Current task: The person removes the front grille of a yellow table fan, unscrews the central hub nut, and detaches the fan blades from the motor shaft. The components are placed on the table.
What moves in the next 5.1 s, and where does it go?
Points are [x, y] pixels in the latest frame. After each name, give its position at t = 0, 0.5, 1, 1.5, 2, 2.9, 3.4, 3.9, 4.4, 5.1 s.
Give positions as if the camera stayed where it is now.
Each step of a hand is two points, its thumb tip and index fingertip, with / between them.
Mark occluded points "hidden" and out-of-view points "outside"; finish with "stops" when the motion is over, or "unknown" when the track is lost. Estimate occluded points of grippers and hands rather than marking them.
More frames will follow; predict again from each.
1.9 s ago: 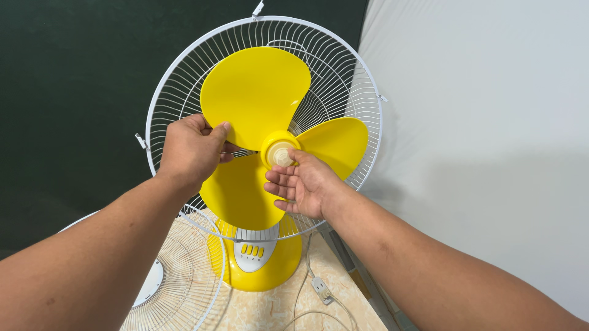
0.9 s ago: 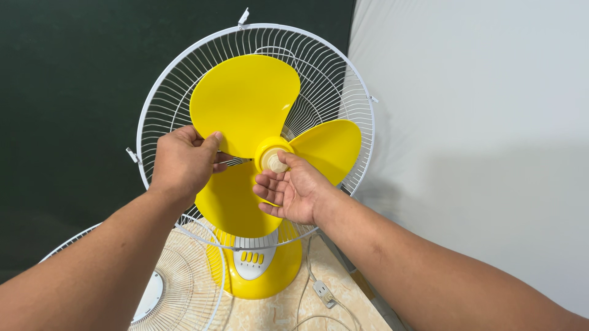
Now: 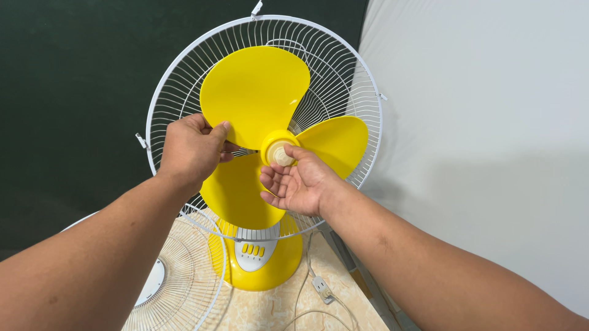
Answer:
right hand: [287, 146]/[272, 165] [289, 145]/[275, 173] [290, 146]/[272, 164] [294, 136]/[275, 168] [288, 147]/[272, 163] [285, 146]/[273, 162] [293, 141]/[274, 168] [289, 144]/[273, 162] stops

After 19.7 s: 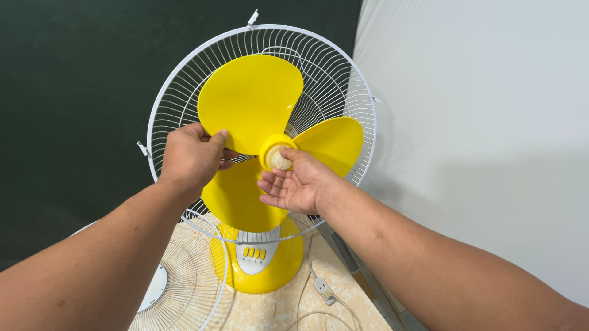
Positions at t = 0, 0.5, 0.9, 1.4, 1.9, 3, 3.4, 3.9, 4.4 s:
cream plastic hub nut: [280, 158] [280, 159] [279, 159] [280, 158] [280, 158] [279, 159] [281, 163] [280, 167] [273, 171]
left hand: [225, 131]/[229, 136] [225, 130]/[229, 135] [225, 131]/[229, 135] [225, 130]/[229, 135] [225, 130]/[229, 135] [225, 131]/[229, 135] [224, 131]/[228, 135] [221, 137]/[223, 143] [233, 173]/[238, 177]
right hand: [283, 149]/[271, 170] [292, 145]/[266, 168] [275, 146]/[270, 172] [286, 148]/[268, 167] [282, 143]/[270, 169] [289, 151]/[264, 167] [292, 157]/[264, 165] [292, 162]/[263, 170] [283, 165]/[260, 179]

